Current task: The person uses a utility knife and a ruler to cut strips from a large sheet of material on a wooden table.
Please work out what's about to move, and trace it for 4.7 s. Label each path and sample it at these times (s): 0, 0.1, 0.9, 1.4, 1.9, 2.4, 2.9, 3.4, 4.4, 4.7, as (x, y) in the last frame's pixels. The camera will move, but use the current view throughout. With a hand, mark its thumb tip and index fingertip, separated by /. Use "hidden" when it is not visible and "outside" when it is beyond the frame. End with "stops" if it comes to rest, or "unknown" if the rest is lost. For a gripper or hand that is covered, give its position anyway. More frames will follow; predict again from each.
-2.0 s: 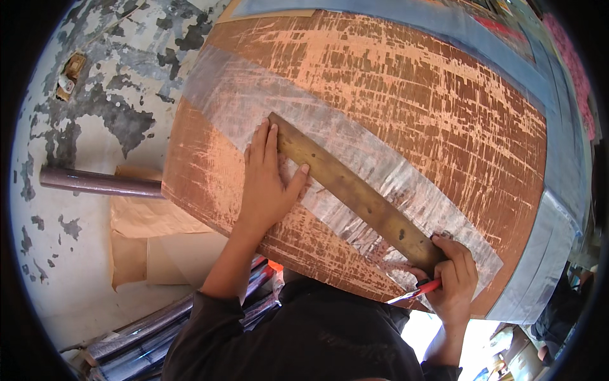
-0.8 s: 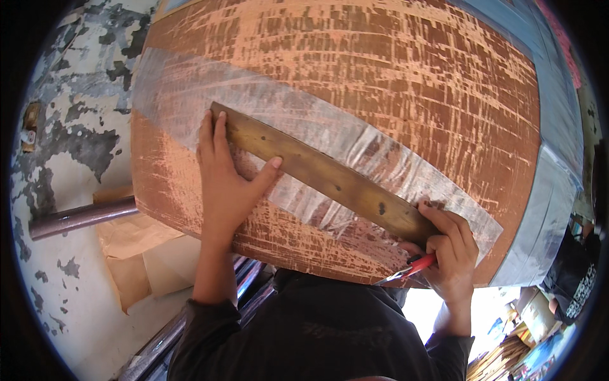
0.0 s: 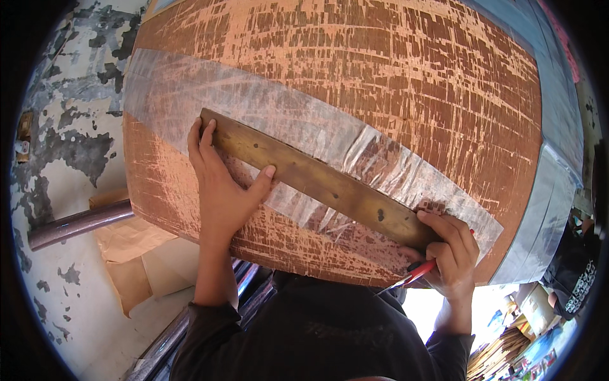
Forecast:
brass-colored metal ruler: (319, 181) (319, 180) (321, 177) (317, 175) (320, 175) (321, 178) (321, 178) (320, 179) (323, 171) (308, 169)
red utility knife: (421, 271) (421, 270) (421, 265) (421, 265) (421, 267) (416, 267) (414, 268) (412, 271) (440, 222) (287, 127)
left hand: (267, 169)/(211, 121) (268, 168)/(211, 120) (265, 164)/(213, 117) (275, 167)/(212, 119) (267, 165)/(218, 116) (325, 196)/(240, 131) (318, 194)/(239, 131) (318, 196)/(238, 132) (336, 192)/(240, 132) (337, 192)/(240, 133)
right hand: (404, 249)/(436, 255) (404, 248)/(436, 255) (406, 245)/(435, 249) (404, 249)/(435, 249) (408, 250)/(435, 250) (405, 249)/(430, 250) (405, 248)/(428, 250) (403, 248)/(428, 252) (440, 242)/(447, 212) (314, 160)/(299, 122)

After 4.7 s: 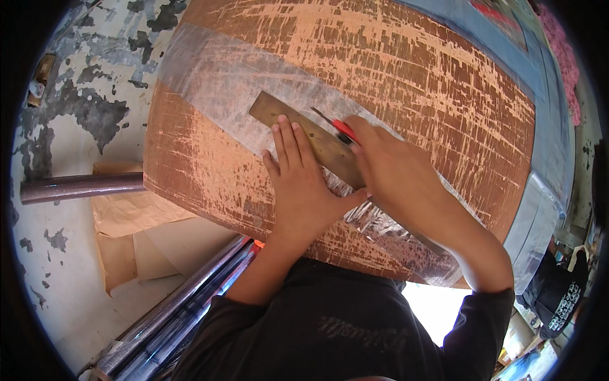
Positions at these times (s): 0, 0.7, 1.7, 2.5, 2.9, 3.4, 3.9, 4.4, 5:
brass-colored metal ruler: (346, 168) hidden (354, 170) (360, 164) (363, 171) (359, 164) (365, 164) (362, 159) (374, 170)
red utility knife: (343, 129) (301, 108) (411, 193) (354, 134) (301, 105) (335, 130) (446, 219) (434, 156) (575, 295)
narrow clear plastic offcut: hidden hidden hidden hidden hidden hidden hidden (368, 128) (442, 134)
right hand: (360, 160)/(353, 126) (324, 137)/(305, 100) (436, 228)/(416, 184) (370, 157)/(357, 123) (318, 123)/(307, 95) (355, 155)/(335, 124) (464, 243)/(450, 210) (420, 189)/(441, 169) (565, 268)/(576, 257)

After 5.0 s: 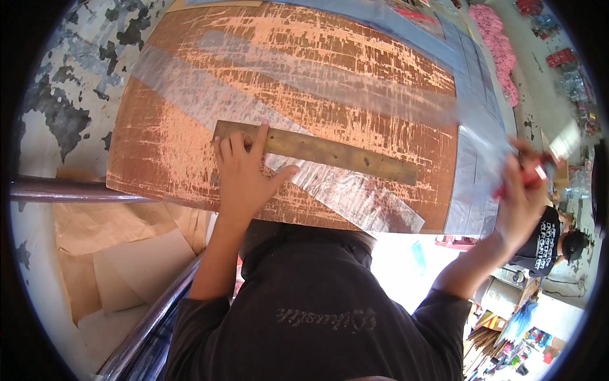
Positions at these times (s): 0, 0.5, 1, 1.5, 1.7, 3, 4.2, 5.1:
brass-colored metal ruler: (317, 150) (316, 157) (298, 188) (284, 228) (292, 194) (297, 192) stops
red utility knife: (535, 171) (486, 380) (453, 241) (465, 229) (487, 197) (530, 162) (484, 215) (478, 249)
long clear plastic strip: (285, 157) (285, 157) (285, 157) (305, 139) (312, 118) (353, 87) outside hidden
narrow clear plastic offcut: (366, 93) (465, 281) hidden hidden hidden hidden hidden hidden
left hand: (289, 170)/(262, 132) (269, 173)/(261, 138) (241, 205)/(237, 174) (225, 217)/(213, 196) (251, 190)/(239, 170) (175, 106)/(174, 86) (182, 160)/(174, 139) (191, 153)/(185, 133)
right hand: (510, 155)/(517, 147) (480, 355)/(482, 357) (440, 238)/(437, 242) (441, 212)/(447, 222) (469, 178)/(475, 188) (525, 139)/(526, 151) (476, 205)/(481, 220) (478, 234)/(478, 236)

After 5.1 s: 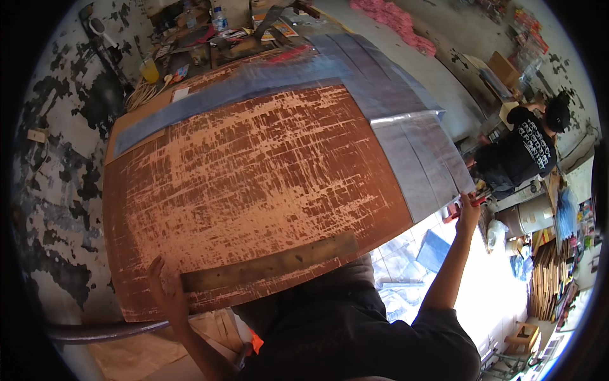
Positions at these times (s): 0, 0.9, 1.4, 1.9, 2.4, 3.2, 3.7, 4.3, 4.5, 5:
red utility knife: (473, 204) (475, 202) (484, 194) (483, 194) (474, 202) (465, 208) (464, 204) (379, 92) (366, 97) (371, 98)
left hand: (174, 274)/(162, 261) (159, 281)/(148, 267) (162, 274)/(153, 259) (178, 267)/(169, 249) (179, 273)/(170, 257) (176, 275)/(168, 262) (180, 271)/(172, 255) (283, 254)/(279, 224) (186, 267)/(172, 249) (171, 279)/(161, 263)
right hand: (463, 192)/(466, 192) (464, 190)/(468, 193) (468, 187)/(474, 188) (471, 182)/(475, 191) (463, 193)/(463, 202) (453, 199)/(451, 207) (448, 194)/(451, 203) (369, 93)/(382, 97) (359, 98)/(371, 100) (364, 99)/(375, 99)

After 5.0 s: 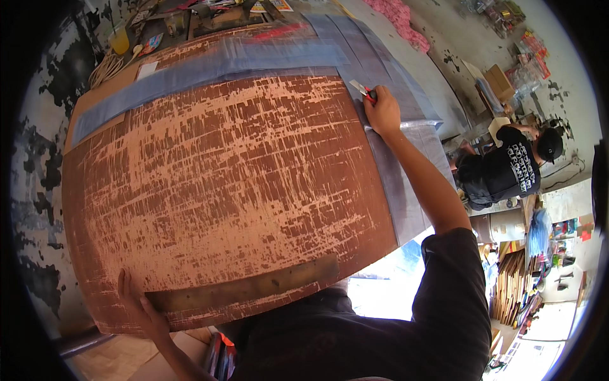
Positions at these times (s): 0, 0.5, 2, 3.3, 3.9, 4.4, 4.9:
red utility knife: (368, 95) (369, 92) (388, 61) (515, 134) hidden hidden (298, 31)
large slit bluish plastic sheet: (404, 124) (405, 125) (408, 108) (516, 36) hidden hidden (107, 264)
left hand: (139, 295)/(126, 274) (136, 295)/(127, 274) (385, 62)/(412, 78) unknown
right hand: (361, 95)/(372, 96) (354, 110)/(373, 96) (386, 79)/(397, 67) (503, 112)/(512, 118) unknown

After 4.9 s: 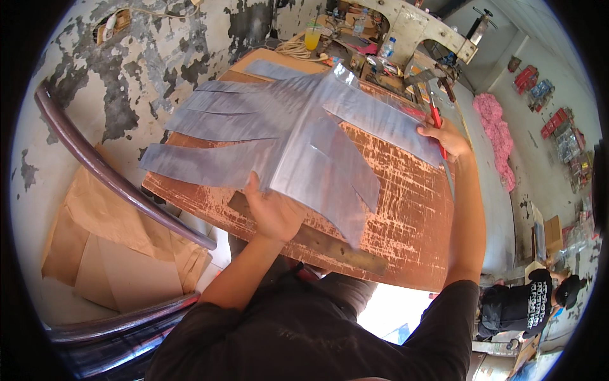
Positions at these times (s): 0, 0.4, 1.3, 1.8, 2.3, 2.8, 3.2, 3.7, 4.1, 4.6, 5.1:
red utility knife: (437, 118) (397, 101) (389, 125) (406, 191) (402, 283) (397, 275) (395, 277) (398, 276) (401, 274) (422, 271) (408, 268)
large slit bluish plastic sheet: (290, 133) (291, 139) (310, 162) (311, 174) (326, 183) (332, 184) (334, 182) (331, 185) (331, 183) (323, 179) (315, 173)
left hand: (256, 176)/(290, 154) (275, 181)/(306, 167) (320, 219)/(352, 219) (338, 264)/(354, 280) (223, 205)/(218, 171) (220, 185)/(220, 151) (221, 192)/(219, 164) (263, 237)/(270, 211) (264, 238)/(270, 209) (242, 207)/(240, 178) (227, 188)/(224, 160)
right hand: (417, 130)/(430, 126) (382, 99)/(380, 105) (383, 139)/(393, 131) (398, 202)/(409, 197) (386, 290)/(400, 277) (382, 282)/(396, 271) (383, 280)/(397, 272) (386, 281)/(401, 271) (388, 280)/(404, 264) (408, 273)/(425, 259) (394, 272)/(412, 257)

